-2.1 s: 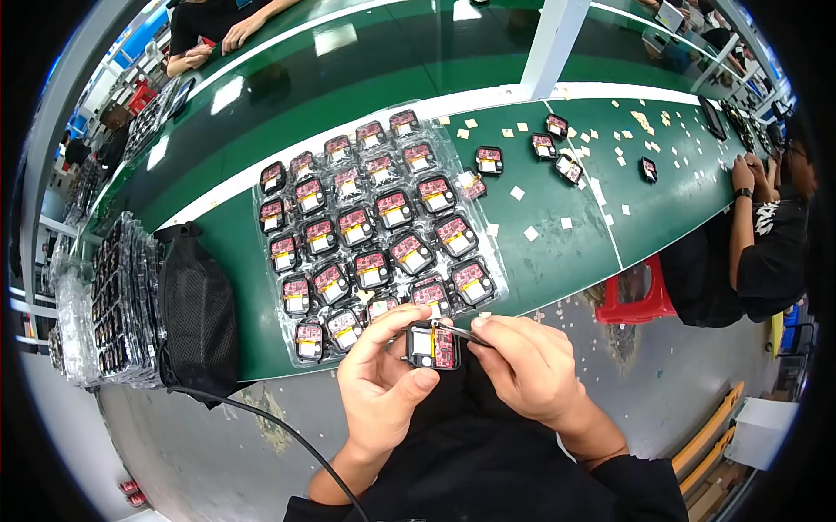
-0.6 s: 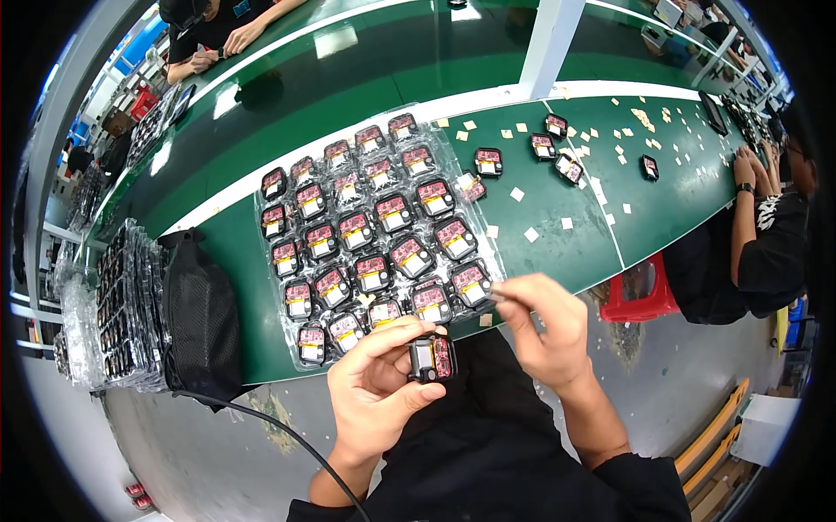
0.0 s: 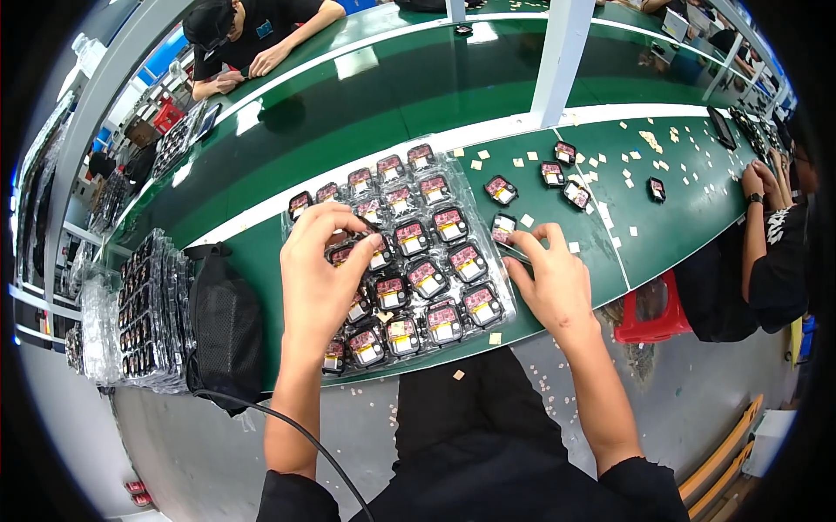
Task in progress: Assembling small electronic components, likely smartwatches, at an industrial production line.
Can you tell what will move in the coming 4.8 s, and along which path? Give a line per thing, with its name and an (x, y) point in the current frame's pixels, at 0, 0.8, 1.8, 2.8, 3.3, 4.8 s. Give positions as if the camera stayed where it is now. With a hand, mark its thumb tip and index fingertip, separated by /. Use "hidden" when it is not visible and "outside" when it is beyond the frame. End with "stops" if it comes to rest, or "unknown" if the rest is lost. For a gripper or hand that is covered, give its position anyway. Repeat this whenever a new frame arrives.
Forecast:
black smartwatch case with red circuit board: (347, 248) (365, 214) stops
black smartwatch case with red circuit board: (504, 230) (534, 254) (448, 357) (449, 360) (454, 359) (323, 193)
black smartwatch case with red circuit board: (500, 191) (500, 191) (500, 191) (500, 191) (500, 191) (529, 267)
metal tweezers: (516, 254) (539, 282) (473, 346) (473, 351) (469, 351) (543, 277)
left hand: (369, 238)/(358, 228) (381, 243)/(363, 210) (457, 386)/(435, 321) (463, 387)/(442, 327) (465, 387)/(442, 325) (337, 199)/(323, 198)
right hand: (510, 262)/(515, 244) (530, 277)/(545, 261) (494, 357)/(488, 333) (486, 356)/(487, 343) (481, 360)/(482, 345) (521, 284)/(537, 266)

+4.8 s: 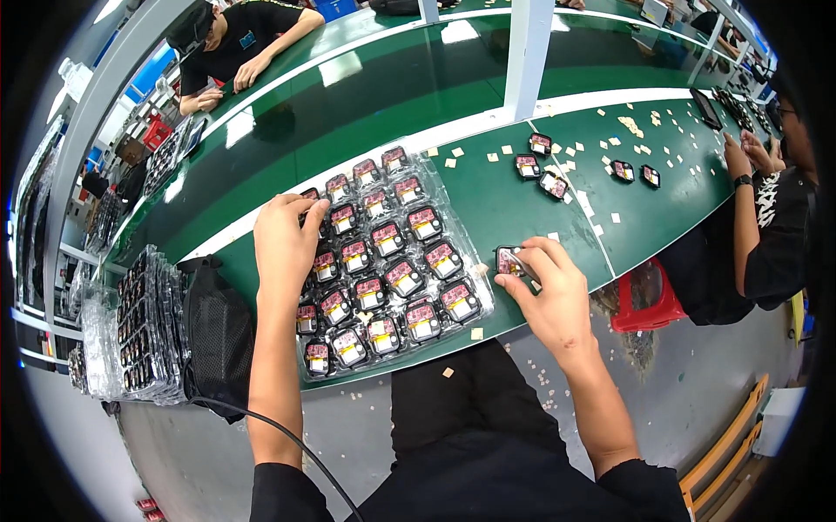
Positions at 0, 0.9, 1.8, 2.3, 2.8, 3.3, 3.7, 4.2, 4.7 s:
black smartwatch case with red circuit board: (511, 261) (435, 360) (432, 358) (432, 360) (427, 355) (351, 209) (365, 171) stops
black smartwatch case with red circuit board: (553, 185) (553, 185) (553, 185) (553, 185) (553, 185) (553, 185) (554, 216) (527, 256) (457, 327)
metal tweezers: (526, 270) (482, 358) (456, 351) (461, 351) (462, 342) (563, 207) (563, 237) (565, 295) (516, 349)
left hand: (322, 204)/(309, 205) (412, 385)/(442, 338) (427, 382)/(421, 335) (435, 387)/(423, 334) (434, 384)/(414, 329) (370, 216)/(350, 193) (378, 176)/(363, 171) (428, 233)/(417, 191) (457, 363)/(449, 305)
right hand: (504, 279)/(520, 260) (464, 380)/(472, 337) (474, 358)/(473, 345) (479, 362)/(474, 343) (477, 345)/(475, 333) (552, 218)/(567, 197) (557, 232)/(567, 225) (529, 282)/(550, 258) (485, 374)/(510, 323)

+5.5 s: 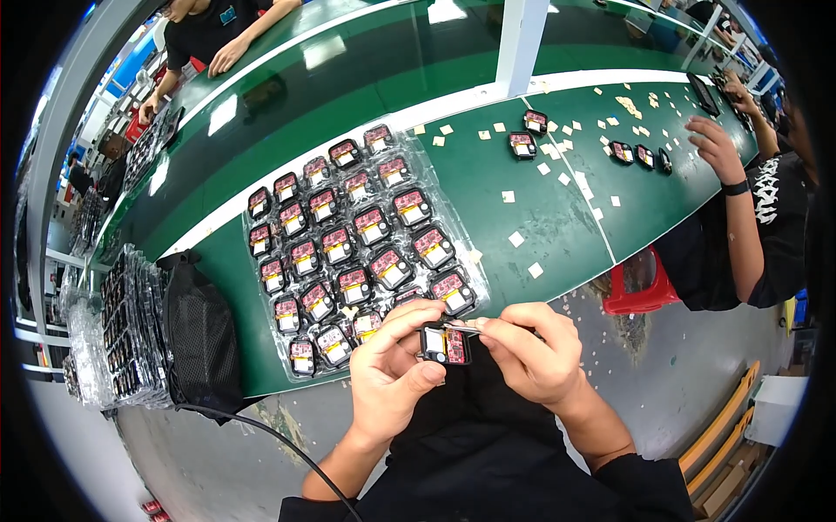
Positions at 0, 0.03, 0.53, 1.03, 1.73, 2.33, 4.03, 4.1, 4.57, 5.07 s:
black smartwatch case with red circuit board: (444, 345) (443, 345) (443, 345) (436, 338) (309, 179) (313, 168) stops
black smartwatch case with red circuit board: (522, 145) (522, 145) (522, 145) (522, 145) (522, 145) (535, 189) (427, 366) (428, 367) (411, 358) (423, 360)
metal tweezers: (468, 329) (466, 329) (465, 330) (455, 327) (527, 193) (533, 207) (481, 378) (481, 382) (463, 340) (449, 341)
left hand: (444, 372)/(433, 308) (443, 372)/(433, 309) (447, 370)/(433, 309) (439, 364)/(426, 303) (317, 181)/(306, 178) (359, 222)/(344, 187) (464, 374)/(414, 342) (464, 376)/(418, 346) (414, 388)/(392, 315) (431, 387)/(409, 321)
right hand: (487, 336)/(484, 320) (487, 336)/(485, 320) (480, 338)/(480, 322) (478, 334)/(472, 319) (523, 199)/(533, 176) (527, 212)/(542, 200) (454, 391)/(436, 356) (453, 395)/(435, 356) (461, 361)/(455, 310) (472, 348)/(471, 336)

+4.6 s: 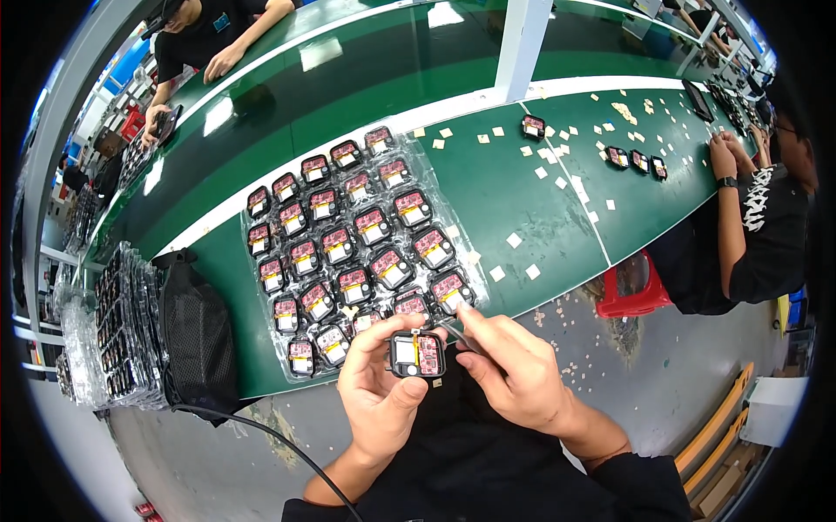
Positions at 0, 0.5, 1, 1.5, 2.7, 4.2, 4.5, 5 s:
black smartwatch case with red circuit board: (418, 355) (429, 357) (429, 357) (429, 359) (364, 170) (384, 139) stops
black smartwatch case with red circuit board: (533, 127) (533, 127) (533, 127) (533, 127) (536, 135) (489, 331) (464, 352) (468, 366)
metal tweezers: (464, 339) (450, 341) (454, 341) (453, 344) (534, 121) (525, 332) (517, 335) (502, 338)
left hand: (418, 386)/(394, 314) (434, 386)/(410, 320) (436, 384)/(415, 321) (439, 383)/(416, 324) (381, 173)/(363, 163) (483, 363)/(469, 330) (462, 366)/(437, 331) (458, 382)/(447, 348)
right hand: (461, 360)/(457, 310) (472, 348)/(472, 336) (472, 348)/(471, 331) (469, 351)/(471, 340) (533, 159)/(539, 135) (476, 361)/(494, 338) (466, 366)/(473, 345) (456, 384)/(456, 325)

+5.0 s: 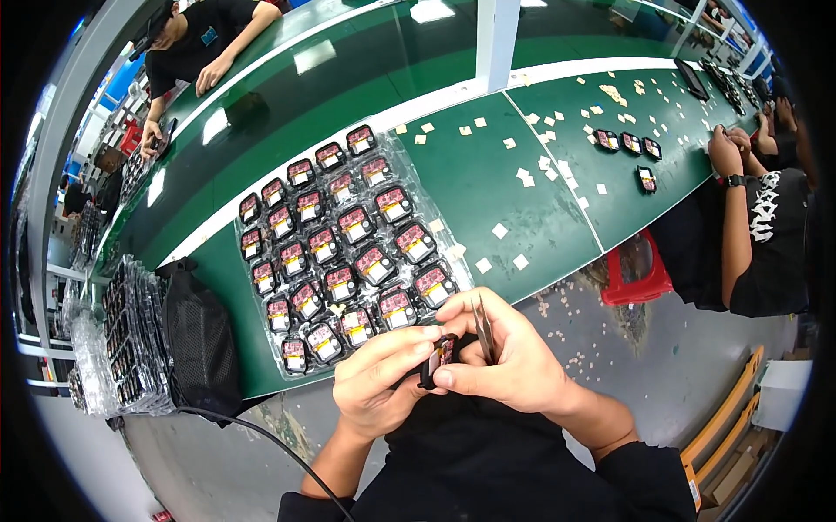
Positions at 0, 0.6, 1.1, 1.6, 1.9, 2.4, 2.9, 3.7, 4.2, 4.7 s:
black smartwatch case with red circuit board: (440, 360) (425, 340) (419, 336) (423, 335) (422, 337) (428, 333) (337, 271) (341, 212) (344, 185) (344, 185)
black smartwatch case with red circuit board: (647, 180) (647, 180) (647, 180) (647, 180) (647, 180) (647, 180) (647, 180) (648, 180) (544, 256) (439, 337)
metal tweezers: (485, 331) (472, 324) (448, 317) (450, 320) (450, 323) (450, 322) (528, 248) (560, 280) (579, 300) (491, 332)
left hand: (445, 376)/(428, 343) (431, 375)/(404, 305) (427, 364)/(404, 299) (433, 362)/(412, 301) (431, 362)/(409, 300) (443, 361)/(415, 302) (358, 288)/(319, 250) (378, 209)/(345, 178) (472, 332)/(444, 262) (436, 371)/(422, 309)
right hand: (439, 378)/(439, 319) (447, 361)/(451, 292) (466, 328)/(469, 306) (468, 328)/(468, 312) (465, 333)/(467, 319) (465, 330)/(467, 319) (526, 256)/(530, 246) (635, 185)/(652, 176) (539, 289)/(571, 241) (475, 367)/(495, 307)

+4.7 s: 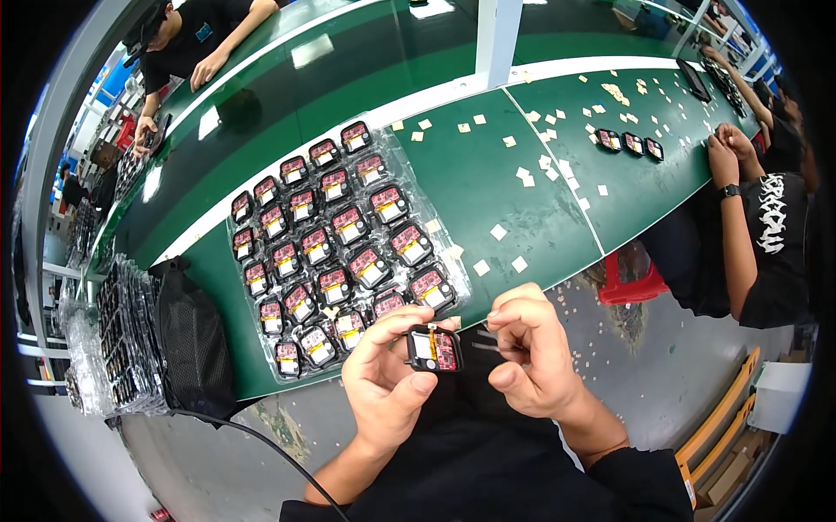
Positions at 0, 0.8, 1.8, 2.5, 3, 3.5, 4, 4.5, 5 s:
black smartwatch case with red circuit board: (434, 350) (431, 353) (429, 371) (444, 424) (386, 243) (373, 166) (367, 170) stops
metal tweezers: (487, 339) (451, 334) (455, 333) (469, 360) (511, 320) (532, 310) (566, 186) (557, 156) (555, 152)
left hand: (431, 381)/(416, 314) (432, 378)/(410, 320) (436, 410)/(410, 342) (448, 421)/(448, 402) (398, 256)/(379, 230) (387, 179)/(372, 178) (382, 446)/(409, 432) (103, 421)/(88, 427) (107, 416)/(100, 411)
right hand: (471, 375)/(492, 314) (472, 341)/(464, 324) (464, 347)/(451, 330) (455, 392)/(442, 387) (496, 343)/(474, 336) (516, 329)/(501, 324) (557, 206)/(554, 203) (554, 170)/(548, 165) (555, 168)/(548, 165)

